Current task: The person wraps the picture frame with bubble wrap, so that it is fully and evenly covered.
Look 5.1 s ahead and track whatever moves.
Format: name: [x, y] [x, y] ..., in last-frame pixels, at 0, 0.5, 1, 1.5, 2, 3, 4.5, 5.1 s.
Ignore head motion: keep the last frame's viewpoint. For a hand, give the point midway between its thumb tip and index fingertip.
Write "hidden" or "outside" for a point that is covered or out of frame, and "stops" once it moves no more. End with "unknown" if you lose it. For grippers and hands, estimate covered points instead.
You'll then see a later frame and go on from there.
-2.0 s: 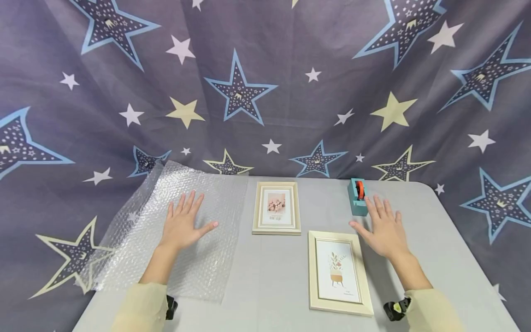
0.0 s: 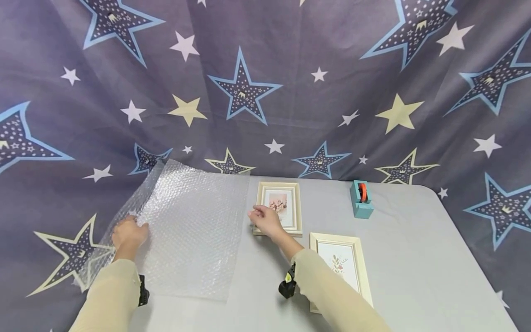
clear bubble wrap sheet: [187, 229] [188, 228] [191, 226] [207, 217] [208, 217] [208, 226] [201, 227] [201, 227]
left hand: [136, 221] [135, 218] [137, 217] [156, 198] [166, 192] [167, 201] [257, 219] [303, 250]
right hand: [246, 210] [237, 216] [236, 218] [255, 225] [253, 233] [251, 234] [343, 234] [362, 254]

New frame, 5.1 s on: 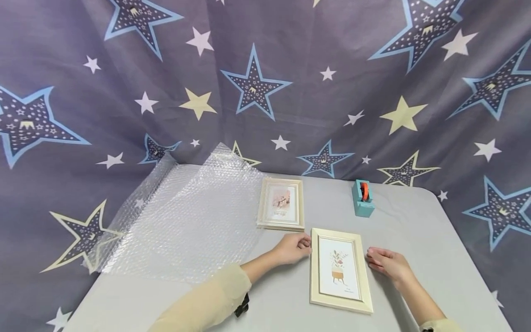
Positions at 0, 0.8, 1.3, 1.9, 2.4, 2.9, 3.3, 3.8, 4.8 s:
cream picture frame with potted plant print: [339, 269] [338, 261] [332, 249] [322, 243] [297, 230] [267, 218] [238, 213] [222, 215] [219, 215]
left hand: [305, 245] [306, 241] [301, 228] [290, 228] [265, 218] [235, 209] [208, 205] [194, 207] [194, 211]
right hand: [362, 250] [358, 250] [352, 240] [342, 235] [316, 220] [286, 213] [259, 208] [240, 211] [234, 214]

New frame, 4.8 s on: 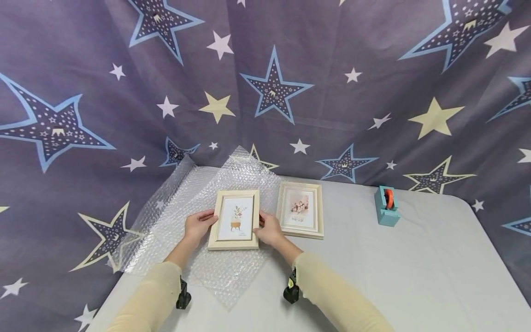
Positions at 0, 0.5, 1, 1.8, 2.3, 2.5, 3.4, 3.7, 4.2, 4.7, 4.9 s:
left hand: [211, 213] [212, 214] [212, 214] [211, 219] [214, 224] [214, 226] [213, 227] [213, 221] [213, 216] [215, 228] [216, 228]
right hand: [251, 218] [252, 218] [252, 219] [255, 227] [257, 256] [257, 262] [252, 253] [253, 243] [256, 240] stops

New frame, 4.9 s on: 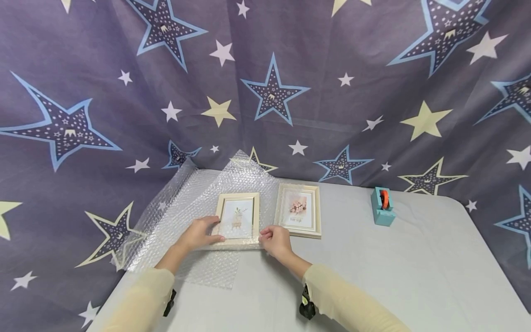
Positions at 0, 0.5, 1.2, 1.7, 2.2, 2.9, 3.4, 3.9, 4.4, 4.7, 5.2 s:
left hand: [217, 227] [217, 227] [218, 228] [215, 210] [214, 177] [228, 175] [235, 177] [229, 217] [230, 226] [231, 229] [232, 231]
right hand: [257, 237] [248, 228] [242, 233] stops

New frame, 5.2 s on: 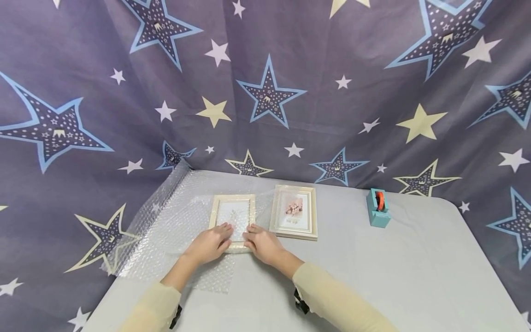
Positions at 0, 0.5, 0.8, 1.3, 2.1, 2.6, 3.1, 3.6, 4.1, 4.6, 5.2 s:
left hand: [227, 234] [227, 234] [227, 234] [227, 235] [226, 236] [227, 236] [228, 232] [230, 218] [231, 219] [231, 219] [230, 214]
right hand: [239, 238] [264, 218] [287, 208] [274, 212] [242, 208] [234, 216] [235, 227] [236, 228] [245, 228] [241, 229] [237, 231]

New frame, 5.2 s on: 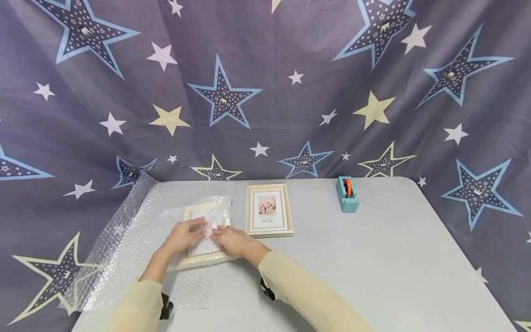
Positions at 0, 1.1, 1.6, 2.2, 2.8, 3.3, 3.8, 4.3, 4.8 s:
left hand: [200, 224] [118, 254] [118, 249] [126, 242] [133, 227] [170, 213] [213, 226] stops

